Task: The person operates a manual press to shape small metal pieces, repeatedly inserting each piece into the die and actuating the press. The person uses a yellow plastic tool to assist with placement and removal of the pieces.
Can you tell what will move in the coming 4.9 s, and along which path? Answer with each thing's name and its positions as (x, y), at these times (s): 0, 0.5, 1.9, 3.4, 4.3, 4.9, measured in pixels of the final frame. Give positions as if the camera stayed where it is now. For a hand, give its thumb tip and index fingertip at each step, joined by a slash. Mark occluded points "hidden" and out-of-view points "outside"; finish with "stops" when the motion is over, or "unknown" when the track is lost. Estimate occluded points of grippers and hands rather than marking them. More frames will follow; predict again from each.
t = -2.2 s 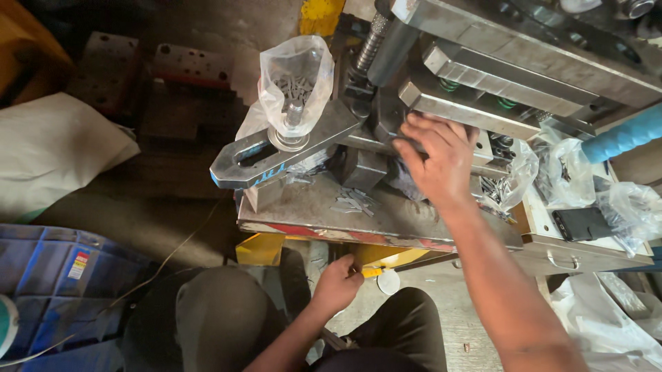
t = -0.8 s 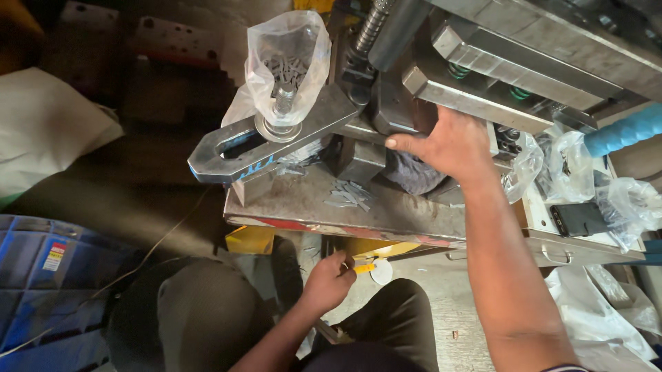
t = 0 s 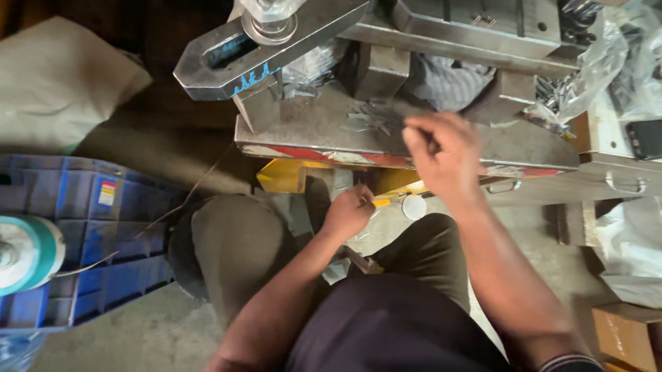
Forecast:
yellow plastic stick tool: (381, 203) (381, 205) (389, 202) (395, 197) (398, 91) outside
small thin metal strip: hidden hidden (485, 18) outside hidden hidden
left hand: (377, 200)/(375, 195) (376, 203)/(374, 199) (383, 203)/(381, 197) (386, 205)/(384, 198) (357, 134)/(356, 138) (396, 4)/(397, 0)
right hand: (411, 124)/(417, 113) (376, 120)/(380, 115) (485, 48)/(493, 39) (451, 3)/outside (441, 34)/outside (428, 38)/outside

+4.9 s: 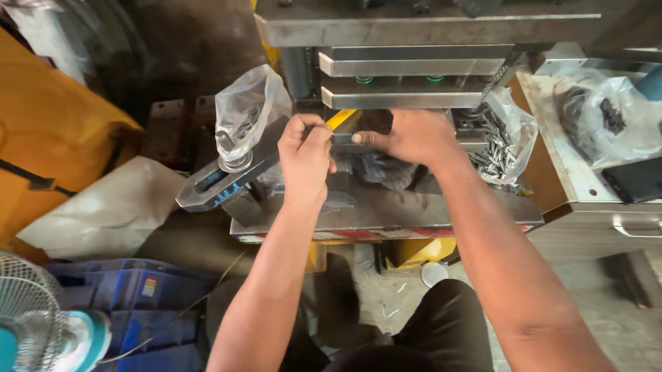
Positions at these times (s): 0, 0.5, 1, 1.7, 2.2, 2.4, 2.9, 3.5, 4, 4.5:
yellow plastic stick tool: (340, 118) (338, 114) (372, 218) (383, 248) (381, 247) (381, 247) (374, 247) (380, 248) (376, 249) (373, 260)
left hand: (325, 129)/(324, 127) (325, 117)/(321, 117) (336, 238)/(335, 239) (373, 260)/(372, 256) (371, 259)/(373, 254) (370, 259)/(371, 254) (365, 259)/(365, 257) (369, 260)/(370, 256) (366, 263)/(366, 260) (364, 259)/(363, 256)
right hand: (354, 144)/(369, 96) (354, 143)/(374, 104) (365, 142)/(382, 100) (379, 130)/(396, 74) (369, 137)/(392, 83) (369, 137)/(387, 86) (385, 131)/(401, 91) (395, 106)/(394, 87) (365, 145)/(379, 93) (370, 167)/(377, 125)

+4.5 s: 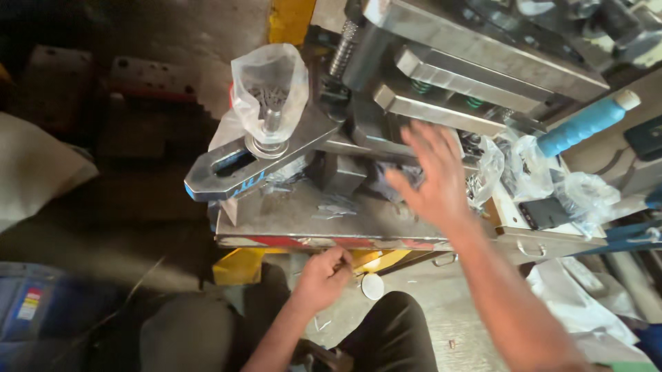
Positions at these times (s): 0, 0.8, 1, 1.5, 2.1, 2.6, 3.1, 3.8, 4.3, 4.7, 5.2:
yellow plastic stick tool: (360, 269) (409, 136) (410, 132) (398, 128) (392, 124) (409, 157) (340, 281) (346, 281) stops
left hand: (351, 267)/(349, 265) (389, 148)/(388, 146) (397, 137)/(398, 137) (380, 134)/(381, 132) (380, 126)/(374, 126) (385, 177)/(383, 176) (321, 287)/(320, 287) (326, 290)/(325, 288) (327, 292)/(325, 290) (328, 291)/(327, 288) (332, 292)/(331, 291)
right hand: (389, 175)/(407, 136) (420, 232)/(423, 226) (421, 235)/(423, 225) (423, 239)/(426, 227) (424, 237)/(426, 227) (420, 235)/(427, 229) (424, 191)/(448, 142) (452, 165)/(454, 152) (513, 185)/(526, 180) (471, 190)/(479, 181) (430, 164)/(442, 136)

